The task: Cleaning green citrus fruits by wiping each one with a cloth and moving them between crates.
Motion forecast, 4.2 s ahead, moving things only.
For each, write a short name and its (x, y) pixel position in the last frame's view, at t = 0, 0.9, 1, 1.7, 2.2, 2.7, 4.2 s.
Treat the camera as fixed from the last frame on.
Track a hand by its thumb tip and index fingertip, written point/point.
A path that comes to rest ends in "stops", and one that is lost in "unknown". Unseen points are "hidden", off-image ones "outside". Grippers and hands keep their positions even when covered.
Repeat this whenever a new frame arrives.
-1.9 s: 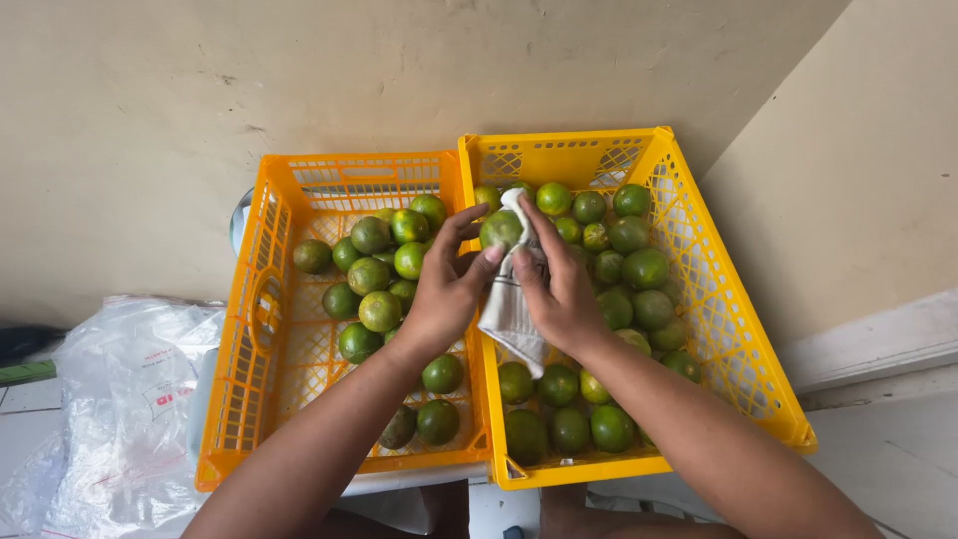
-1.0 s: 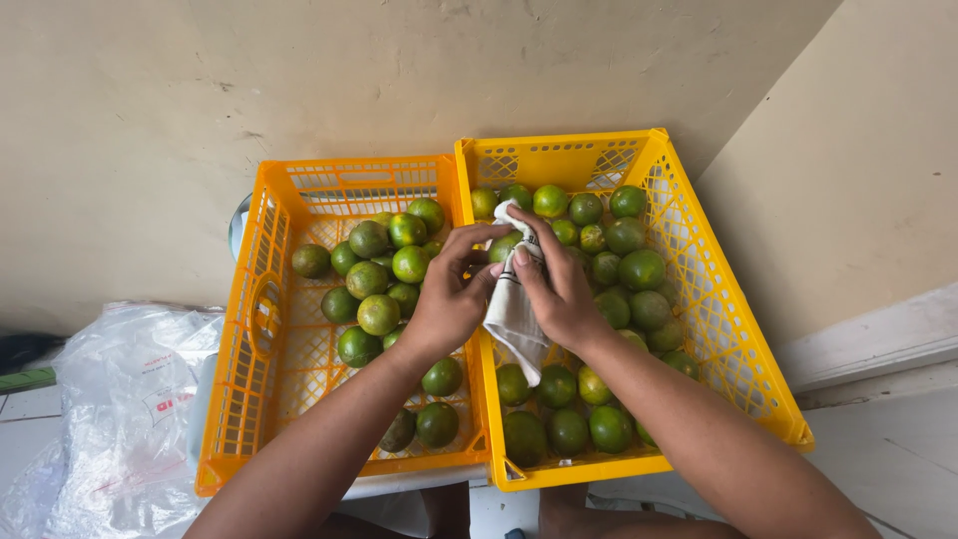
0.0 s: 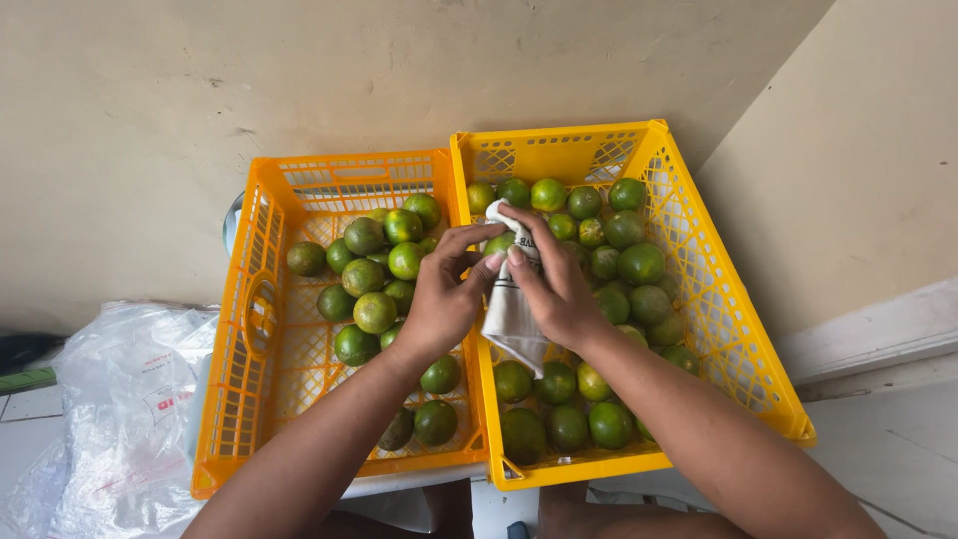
white printed cloth: (513, 302) (531, 259) (522, 249) (593, 186) (574, 169) (610, 213) (562, 266)
dull green citrus fruit: (503, 247) (491, 236) (459, 221) hidden hidden hidden (373, 249)
dark green citrus fruit: hidden hidden hidden (560, 261) (560, 261) (560, 261) (500, 241)
left hand: (496, 254)/(500, 225) (476, 235)/(481, 221) (449, 216)/(442, 201) (415, 260)/(400, 251) (387, 273)/(381, 244) (395, 263)/(388, 240) (511, 259)/(491, 210)
right hand: (512, 252)/(497, 203) (518, 252)/(525, 212) (562, 220)/(540, 206) (638, 193)/(633, 170) (582, 228)/(578, 211) (543, 275)/(578, 248) (563, 211)/(582, 216)

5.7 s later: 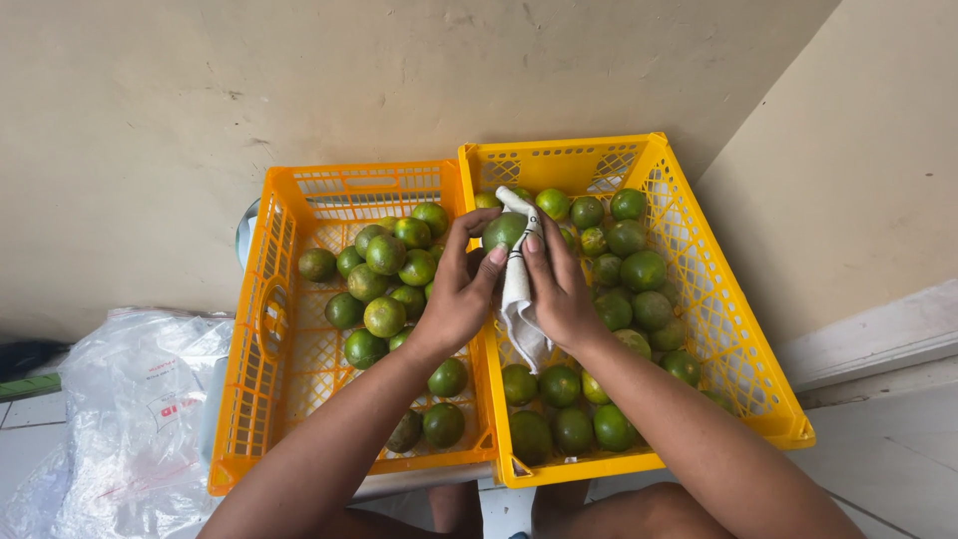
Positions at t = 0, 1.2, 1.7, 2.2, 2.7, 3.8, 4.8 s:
white printed cloth: (518, 284) (506, 273) (502, 275) (505, 267) (499, 271) (517, 284) (523, 291)
left hand: (493, 243)/(496, 208) (492, 244)/(500, 216) (480, 239)/(492, 216) (483, 239)/(497, 218) (474, 228)/(503, 215) (508, 255)/(515, 218) (509, 264)/(519, 222)
right hand: (530, 231)/(521, 190) (511, 249)/(502, 206) (503, 247)/(496, 202) (499, 254)/(498, 210) (514, 256)/(506, 203) (536, 229)/(517, 203) (539, 232)/(512, 215)

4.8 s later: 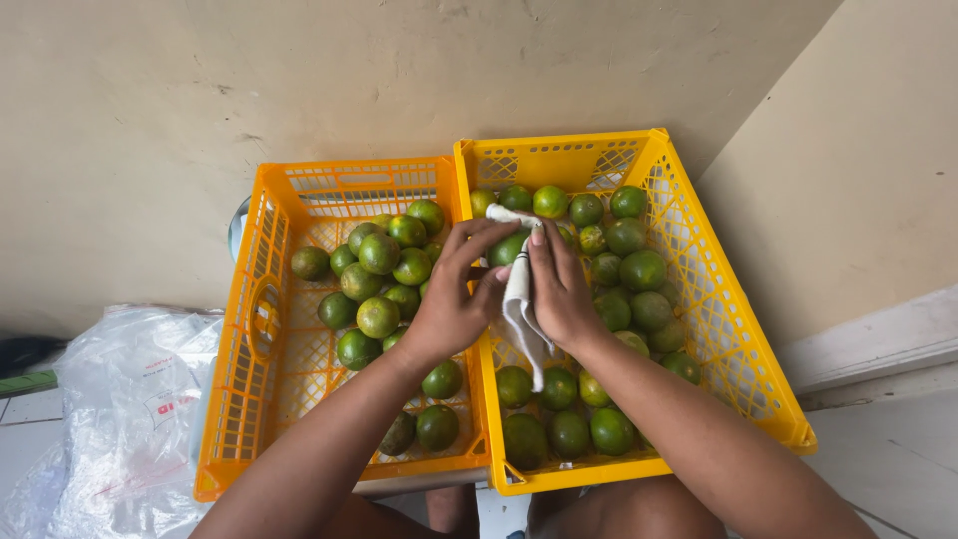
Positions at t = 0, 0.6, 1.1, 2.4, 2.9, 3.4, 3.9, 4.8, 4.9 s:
white printed cloth: (519, 292) (510, 301) (519, 290) (505, 272) (529, 275) (524, 276) (524, 280) (511, 293) (506, 301)
dark green citrus fruit: (509, 250) (498, 243) (509, 248) (490, 250) (501, 256) (498, 256) (502, 254) (488, 256) (483, 251)
left hand: (506, 264)/(516, 221) (495, 249)/(493, 215) (503, 259)/(506, 221) (493, 251)/(487, 250) (496, 253)/(496, 249) (494, 255)/(496, 248) (483, 246)/(498, 247) (492, 246)/(500, 242) (487, 240)/(493, 240)
right hand: (536, 231)/(509, 213) (528, 234)/(501, 209) (542, 225)/(521, 197) (508, 251)/(487, 229) (531, 230)/(507, 224) (529, 234)/(510, 229) (532, 232)/(507, 221) (526, 251)/(501, 219) (505, 266)/(491, 221)

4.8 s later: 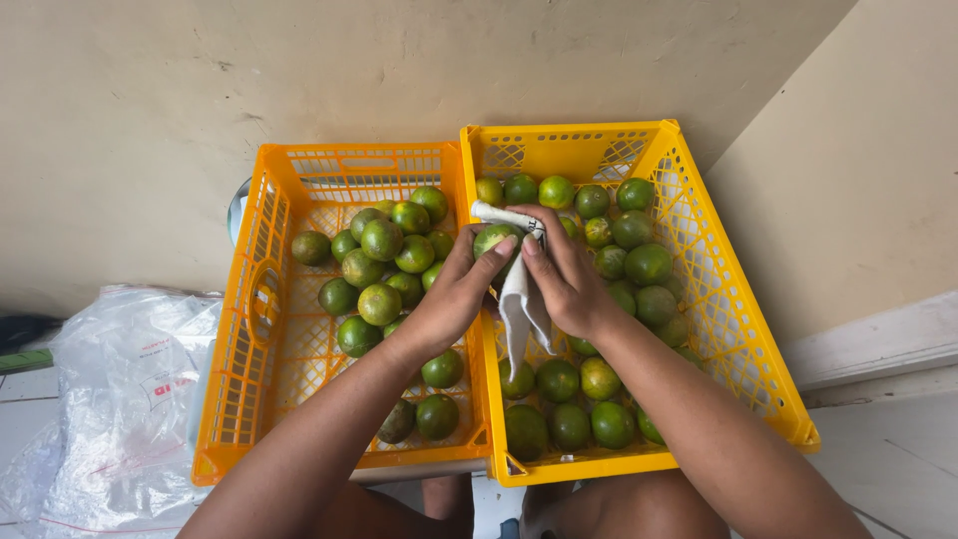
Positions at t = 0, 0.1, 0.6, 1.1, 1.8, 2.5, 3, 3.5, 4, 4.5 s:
white printed cloth: (518, 284) (514, 292) (512, 280) (520, 280) (545, 310) (641, 149) (540, 241) (514, 247) (542, 257) (546, 251)
small yellow-green citrus fruit: (564, 229) (564, 229) (564, 229) (564, 229) (564, 229) (564, 229) (551, 230) (538, 231) (526, 233) (503, 243)
left hand: (501, 235)/(508, 232) (496, 229)/(500, 229) (500, 228)/(498, 227) (488, 237)/(496, 213) (449, 287)/(424, 277) (459, 267)/(438, 253) (457, 271)/(447, 260) (458, 271)/(450, 253) (516, 268)/(504, 226) (507, 250)/(495, 215)
right hand: (536, 242)/(510, 209) (514, 256)/(500, 209) (508, 260)/(499, 203) (513, 247)/(501, 202) (531, 291)/(509, 276) (617, 206)/(614, 174) (542, 268)/(528, 245) (525, 282)/(517, 237) (523, 233)/(526, 207) (565, 219)/(577, 229)

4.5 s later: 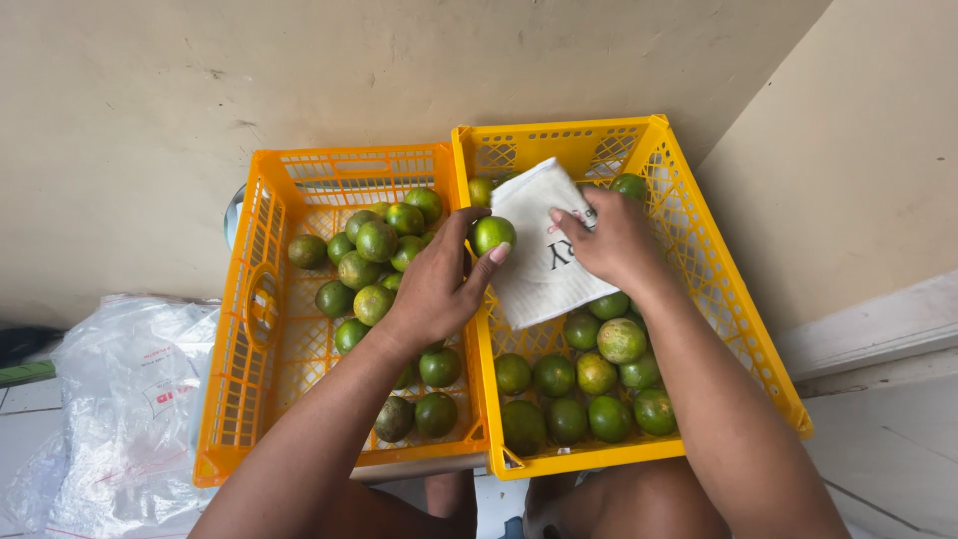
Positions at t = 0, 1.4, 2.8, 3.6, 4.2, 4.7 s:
white printed cloth: (540, 247) (492, 261) (504, 277) (494, 260) (494, 256) (492, 251)
small yellow-green citrus fruit: (494, 237) hidden (486, 228) (471, 234) stops
left hand: (501, 246)/(488, 213) (463, 227)/(487, 222) (477, 227)/(483, 210) (454, 218)/(477, 217) (473, 221)/(488, 211) (469, 221)/(483, 207)
right hand: (558, 215)/(570, 225) (489, 244)/(475, 202) (509, 226)/(492, 196) (486, 248)/(470, 207) (492, 239)/(477, 198) (491, 242)/(480, 198)

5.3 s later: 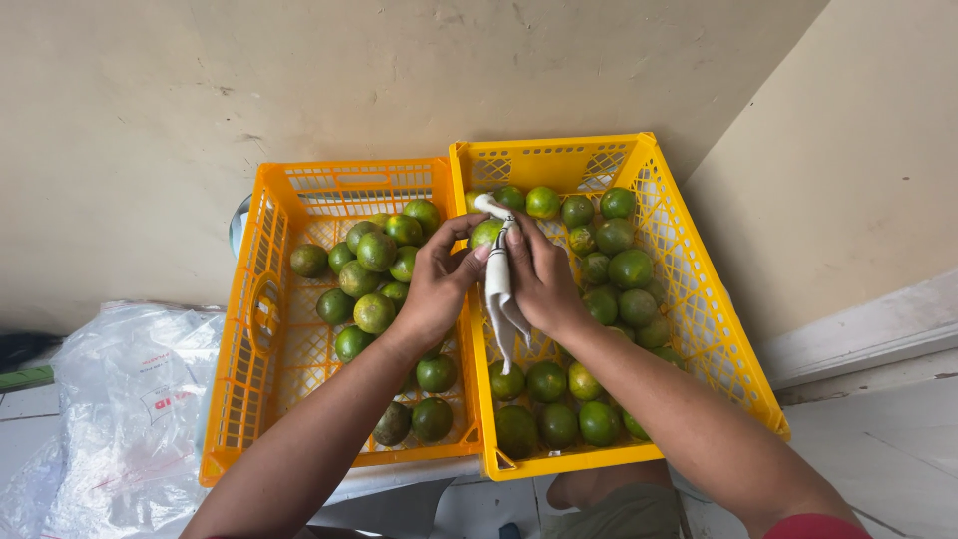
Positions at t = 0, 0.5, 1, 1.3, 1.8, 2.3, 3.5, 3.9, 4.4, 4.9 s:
left hand: (486, 242)/(487, 216) (484, 240)/(483, 213) (480, 243)/(479, 208) (485, 240)/(490, 210) (491, 249)/(495, 213) (494, 252)/(498, 215) (465, 234)/(480, 227) (475, 235)/(486, 222) stops
right hand: (516, 231)/(495, 209) (507, 233)/(491, 207) (501, 234)/(488, 196) (503, 231)/(490, 193) (516, 232)/(497, 205) (526, 231)/(500, 208) (484, 258)/(473, 218) (503, 238)/(486, 203) (510, 240)/(493, 205) (498, 245)/(484, 210)

